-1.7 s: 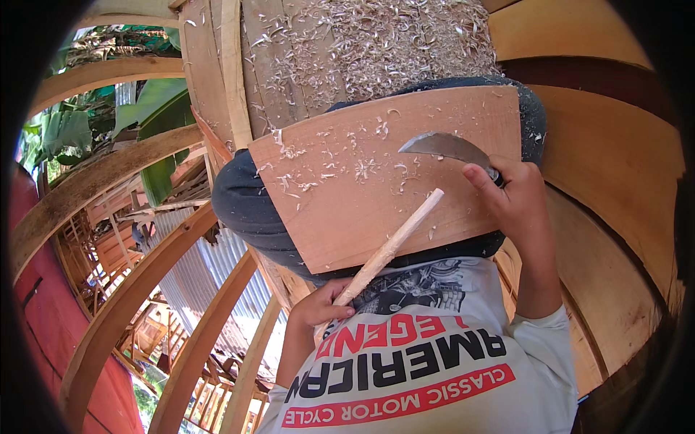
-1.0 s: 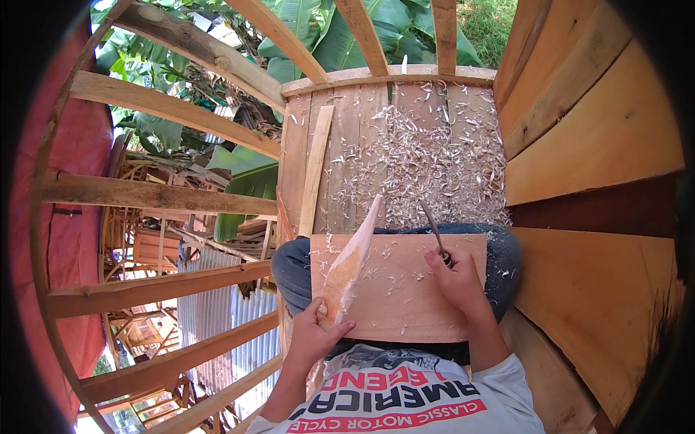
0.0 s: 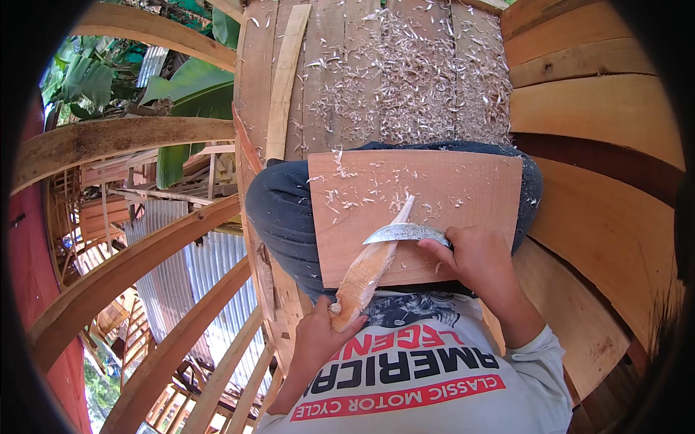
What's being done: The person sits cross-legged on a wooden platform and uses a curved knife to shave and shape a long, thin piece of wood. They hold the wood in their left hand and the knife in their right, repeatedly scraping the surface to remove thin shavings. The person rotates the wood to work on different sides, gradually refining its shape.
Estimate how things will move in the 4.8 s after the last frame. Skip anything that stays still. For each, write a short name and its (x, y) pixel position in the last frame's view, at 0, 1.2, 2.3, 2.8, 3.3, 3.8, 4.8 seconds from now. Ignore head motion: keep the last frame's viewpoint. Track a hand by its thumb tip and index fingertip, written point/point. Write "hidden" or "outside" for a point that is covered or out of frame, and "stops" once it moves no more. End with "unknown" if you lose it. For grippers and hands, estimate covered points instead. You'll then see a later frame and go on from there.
curved knife: (418, 232) (436, 214) (450, 191) (460, 192) (397, 251) (401, 211) (415, 211)
long tapered piece of wood: (356, 289) (360, 290) (364, 301) (365, 300) (346, 292) (348, 279) (358, 289)
left hand: (366, 319)/(334, 312) (368, 320)/(335, 309) (365, 330)/(341, 313) (367, 330)/(342, 314) (318, 308)/(345, 320) (312, 293)/(337, 321) (320, 301)/(359, 310)
right hand: (425, 245)/(453, 251) (434, 227)/(468, 226) (449, 208)/(482, 212) (457, 207)/(491, 213) (402, 264)/(437, 262) (402, 225)/(440, 222) (413, 226)/(450, 222)

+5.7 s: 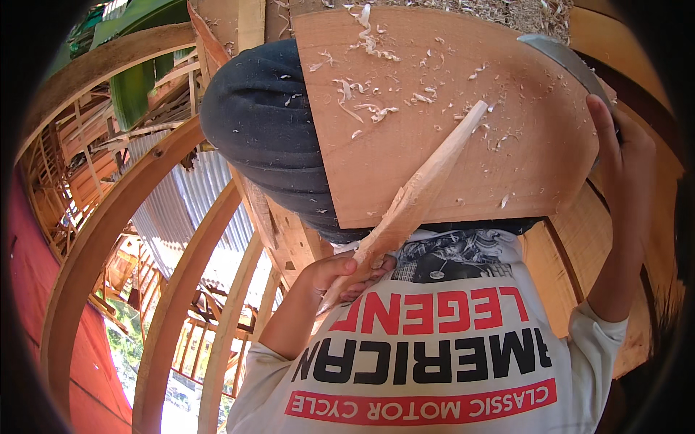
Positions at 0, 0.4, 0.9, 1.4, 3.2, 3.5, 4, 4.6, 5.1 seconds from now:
curved knife: (578, 69) (566, 67) (510, 113) (499, 126) (614, 95) (575, 61) (601, 74) (606, 74) (607, 76)
long tapered piece of wood: (400, 220) (401, 218) (402, 215) (400, 215) (439, 156) (559, 56) (554, 64) (572, 99) (592, 112)
left hand: (350, 261)/(385, 269) (349, 257)/(385, 265) (354, 243)/(384, 264) (335, 240)/(389, 260) (462, 226)/(421, 152) (583, 142)/(524, 46) (571, 141)/(535, 68) (558, 150)/(558, 102) (593, 187)/(573, 157)
right hand: (572, 108)/(586, 136) (560, 103)/(580, 127) (522, 125)/(559, 134) (516, 138)/(551, 147) (600, 115)/(582, 156) (560, 99)/(550, 120) (594, 93)/(583, 121) (606, 94)/(596, 121) (608, 93)/(598, 121)

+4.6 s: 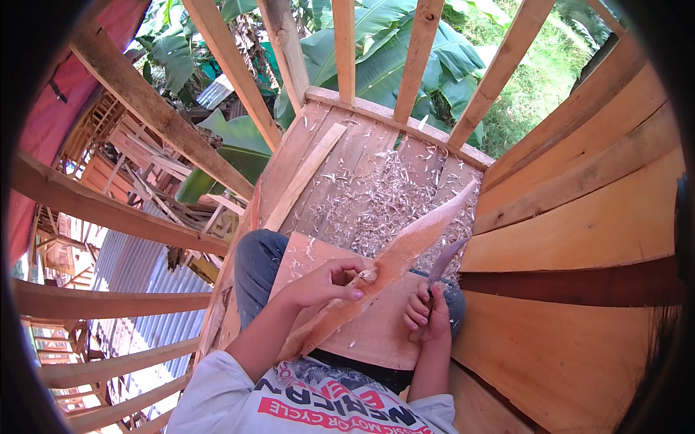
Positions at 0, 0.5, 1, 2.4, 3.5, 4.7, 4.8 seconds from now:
curved knife: (438, 269) (438, 270) (439, 269) (402, 294) (476, 261) (363, 306) (372, 298)
long tapered piece of wood: (375, 277) (374, 276) (374, 286) (320, 299) (316, 312) (293, 344) (293, 344)
left hand: (362, 298)/(369, 280) (369, 304)/(372, 302) (382, 307)/(381, 284) (312, 314)/(310, 292) (305, 327)/(299, 309) (287, 361)/(268, 348) (288, 362)/(271, 347)
right hand: (438, 281)/(428, 300) (440, 280)/(429, 299) (439, 281)/(429, 299) (402, 297)/(413, 310) (464, 272)/(462, 294) (365, 315)/(386, 329) (373, 309)/(393, 323)

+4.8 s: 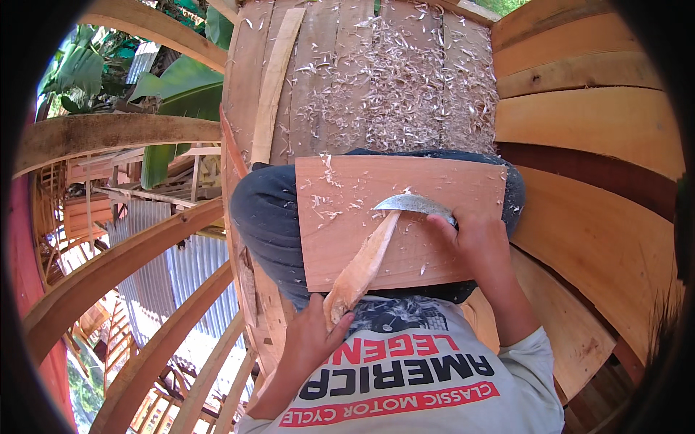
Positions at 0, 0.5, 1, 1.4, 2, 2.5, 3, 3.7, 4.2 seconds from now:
curved knife: (424, 205) (404, 243) (436, 191) (394, 236) (399, 227) (394, 226) (429, 183) (405, 228) (403, 250)
left hand: (352, 316)/(324, 305) (349, 317)/(323, 308) (346, 315)/(327, 306) (342, 315)/(335, 311) (338, 313)/(339, 318) (327, 309)/(333, 325) (334, 312)/(344, 318) (320, 305)/(339, 317) (328, 310)/(340, 312)
right hand: (432, 221)/(455, 228) (416, 251)/(442, 257) (438, 207)/(465, 216) (402, 247)/(431, 252) (406, 240)/(435, 245) (399, 242)/(430, 238) (430, 200)/(459, 205) (417, 233)/(447, 236) (410, 261)/(439, 263)

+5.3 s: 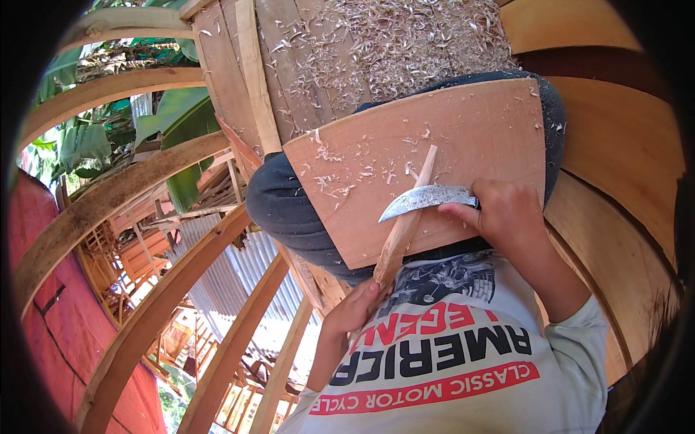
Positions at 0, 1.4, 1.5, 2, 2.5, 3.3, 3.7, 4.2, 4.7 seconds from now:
curved knife: (440, 195) (450, 178) (451, 176) (543, 73) (452, 172) (453, 167) (516, 115) (456, 167) (539, 105)
left hand: (372, 280)/(393, 285) (369, 266)/(396, 284) (369, 266)/(396, 283) (368, 274)/(391, 292) (367, 272)/(391, 294) (364, 266)/(389, 293) (364, 269)/(389, 293) (373, 270)/(397, 287) (376, 279)/(395, 293)
right hand: (446, 205)/(482, 201) (455, 193)/(490, 182) (456, 189)/(491, 178) (535, 97)/(555, 120) (473, 175)/(502, 175) (459, 182)/(494, 176) (515, 142)/(541, 155) (461, 182)/(496, 174) (541, 123)/(558, 146)

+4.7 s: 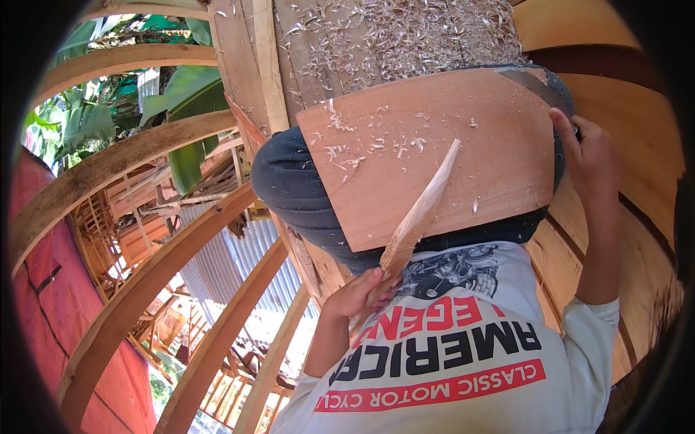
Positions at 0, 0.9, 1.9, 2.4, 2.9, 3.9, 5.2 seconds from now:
curved knife: (546, 95) (451, 91) (494, 76) (498, 80) (495, 97) (511, 72) (525, 83)
long tapered piece of wood: (399, 250) (410, 54) (245, 89) (310, 95) (346, 45) (342, 26) outside
left hand: (378, 264)/(397, 281) (491, 116)/(416, 68) (45, 150)/(116, 40) (244, 128)/(292, 39) (455, 146)/(425, 106) (495, 126)/(436, 81) (473, 207)/(476, 115)
right hand: (548, 111)/(565, 138) (454, 125)/(460, 135) (505, 159)/(482, 128) (488, 177)/(482, 144) (459, 166)/(468, 152) (486, 155)/(485, 124) (494, 141)/(501, 131)

